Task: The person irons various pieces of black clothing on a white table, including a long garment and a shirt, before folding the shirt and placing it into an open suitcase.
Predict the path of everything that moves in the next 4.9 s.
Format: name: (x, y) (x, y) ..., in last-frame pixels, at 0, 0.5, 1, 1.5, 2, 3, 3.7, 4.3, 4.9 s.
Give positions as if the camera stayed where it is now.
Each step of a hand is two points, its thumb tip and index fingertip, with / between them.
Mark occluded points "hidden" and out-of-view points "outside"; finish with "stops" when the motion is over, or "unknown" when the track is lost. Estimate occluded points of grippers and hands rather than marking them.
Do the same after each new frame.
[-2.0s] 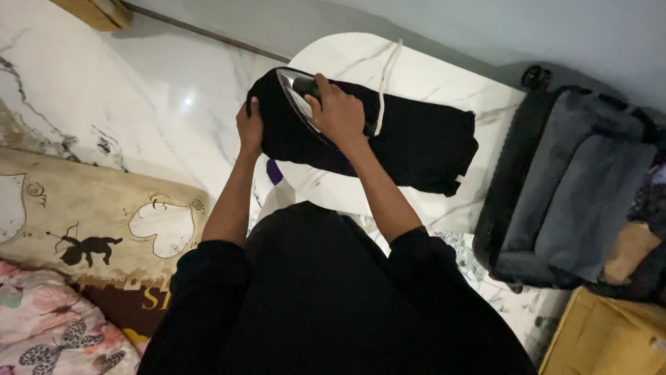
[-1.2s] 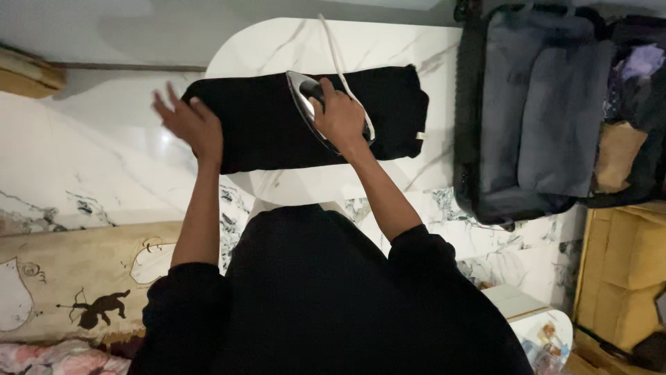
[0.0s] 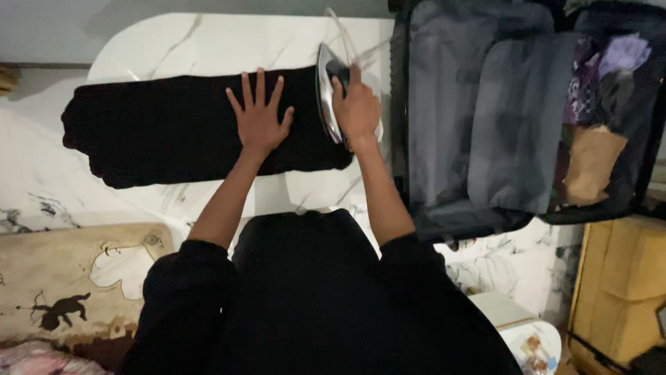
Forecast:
clothes iron: (337, 94) (345, 68) (370, 29) (370, 53) stops
black garment with white tag: (210, 129) (210, 129) (210, 129) (210, 129) (210, 129) (169, 141) (221, 147) (250, 124) (244, 131)
left hand: (291, 108)/(280, 78) (290, 110)/(279, 78) (288, 107)/(264, 72) (288, 109)/(267, 76) (90, 128)/(64, 123) (7, 131)/(45, 115) (189, 147)/(150, 104) (167, 126)/(139, 106) (160, 121)/(140, 100)
right hand: (335, 79)/(354, 66) (348, 65)/(366, 56) (383, 52)/(391, 37) (380, 82)/(399, 67) (249, 121)/(243, 104) (149, 156)/(154, 125) (207, 125)/(176, 114) (249, 129)/(223, 121) (227, 137)/(196, 129)

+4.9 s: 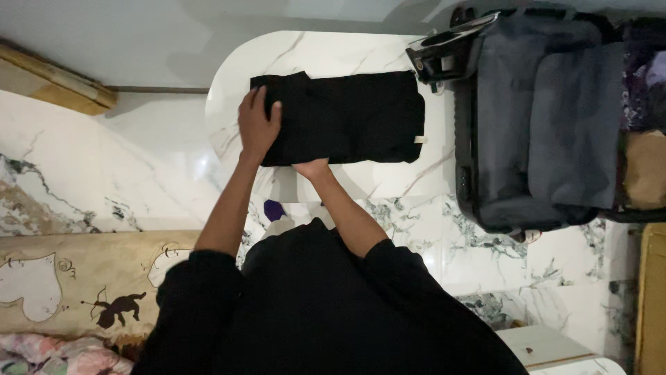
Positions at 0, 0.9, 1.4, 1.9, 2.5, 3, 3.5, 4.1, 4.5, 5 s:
black garment with white tag: (337, 119) (342, 120) (338, 118) (337, 119) (338, 119) (348, 118) (373, 114) (370, 109) (367, 116) (367, 116)
left hand: (277, 104)/(262, 88) (303, 87)/(301, 84) (271, 113)/(253, 100) (262, 124)/(253, 118) (260, 123)/(256, 126) (288, 106)/(282, 85) (368, 99)/(365, 71) (420, 107)/(421, 83) (370, 103)/(367, 86) (366, 105)/(348, 82)
right hand: (318, 127)/(295, 119) (328, 131)/(305, 123) (332, 122)/(308, 113) (312, 129)/(299, 127) (325, 127)/(331, 106) (323, 118)/(321, 103) (367, 120)/(354, 113) (409, 135)/(410, 116) (405, 115)/(412, 94) (378, 110)/(387, 90)

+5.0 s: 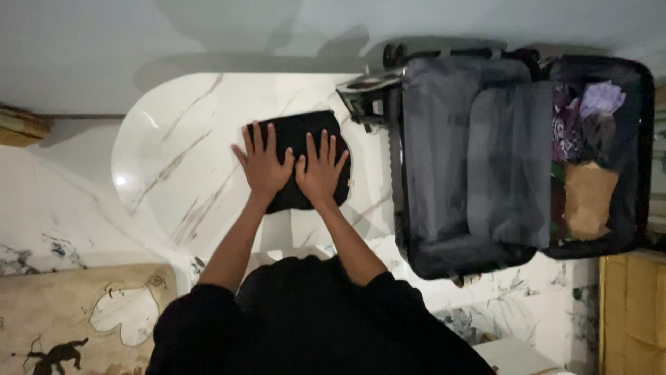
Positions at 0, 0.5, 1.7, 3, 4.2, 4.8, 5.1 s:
black garment with white tag: (296, 156) (296, 156) (361, 238) (561, 285) (560, 110) (537, 106) (536, 100)
left hand: (289, 150)/(269, 126) (280, 149)/(262, 128) (360, 277)/(376, 244) (589, 284)/(592, 263) (596, 119)/(572, 103) (580, 111)/(569, 91) (571, 111)/(559, 90)
right hand: (302, 155)/(310, 133) (307, 153)/(314, 132) (387, 275)/(382, 252) (611, 338)/(604, 310) (629, 110)/(627, 97) (591, 116)/(608, 97) (583, 117)/(596, 98)

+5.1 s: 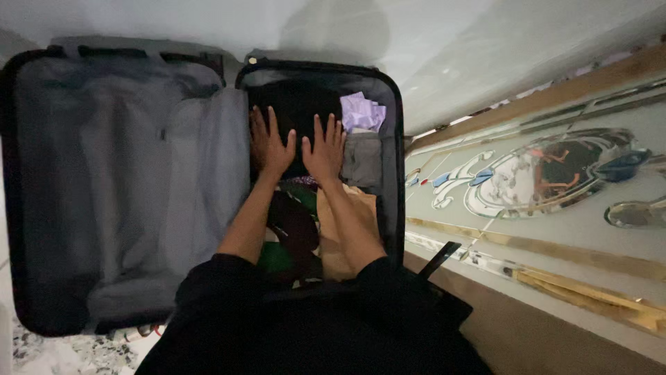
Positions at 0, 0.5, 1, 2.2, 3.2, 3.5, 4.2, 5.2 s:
left hand: (292, 130)/(268, 106) (294, 127)/(268, 104) (209, 208)/(212, 187) outside (621, 234)/(621, 234) (657, 188)/(652, 186) outside outside
right hand: (306, 138)/(318, 116) (310, 139)/(322, 119) (276, 189)/(278, 168) outside (664, 320)/(658, 306) outside outside outside

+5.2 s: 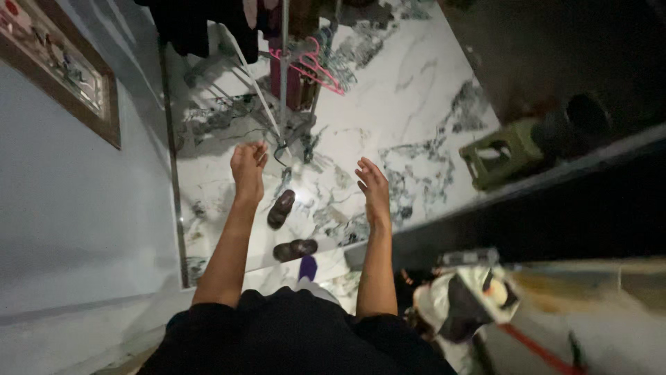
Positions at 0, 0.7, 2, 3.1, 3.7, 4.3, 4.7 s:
left hand: (251, 146)/(254, 145) (235, 84)/(236, 90) outside outside outside outside outside
right hand: (367, 168)/(363, 159) (347, 99)/(342, 95) (320, 2)/(327, 2) outside outside outside outside

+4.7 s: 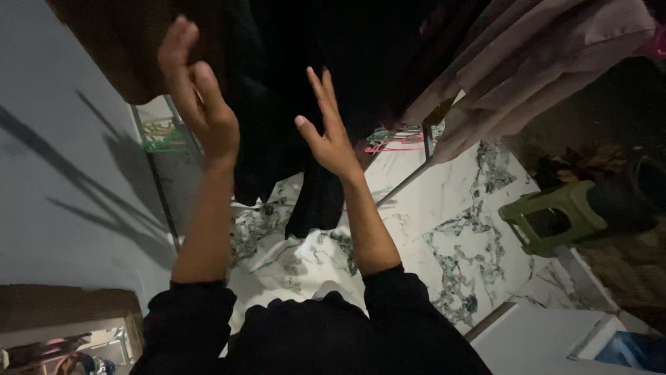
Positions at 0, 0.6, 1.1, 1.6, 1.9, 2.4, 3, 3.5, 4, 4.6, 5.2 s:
dark shirt on purple hanger: (273, 115) (273, 115) (307, 85) (319, 93) (305, 104) (276, 174) (344, 206) (453, 259) (518, 287) (552, 242) (556, 202)
left hand: (200, 65)/(196, 28) outside outside outside (279, 49)/outside (256, 169)/(259, 157) (321, 148)/(298, 126) (467, 238)/(466, 226) (521, 245)/(530, 235) (543, 192)/(554, 186) (565, 165)/(569, 166)
right hand: (298, 119)/(313, 71) (328, 59)/(325, 34) outside outside (302, 18)/outside (278, 159)/(272, 138) (396, 233)/(394, 223) (519, 287)/(517, 280) (588, 324)/(582, 298) (630, 259)/(644, 248) (618, 202)/(623, 202)

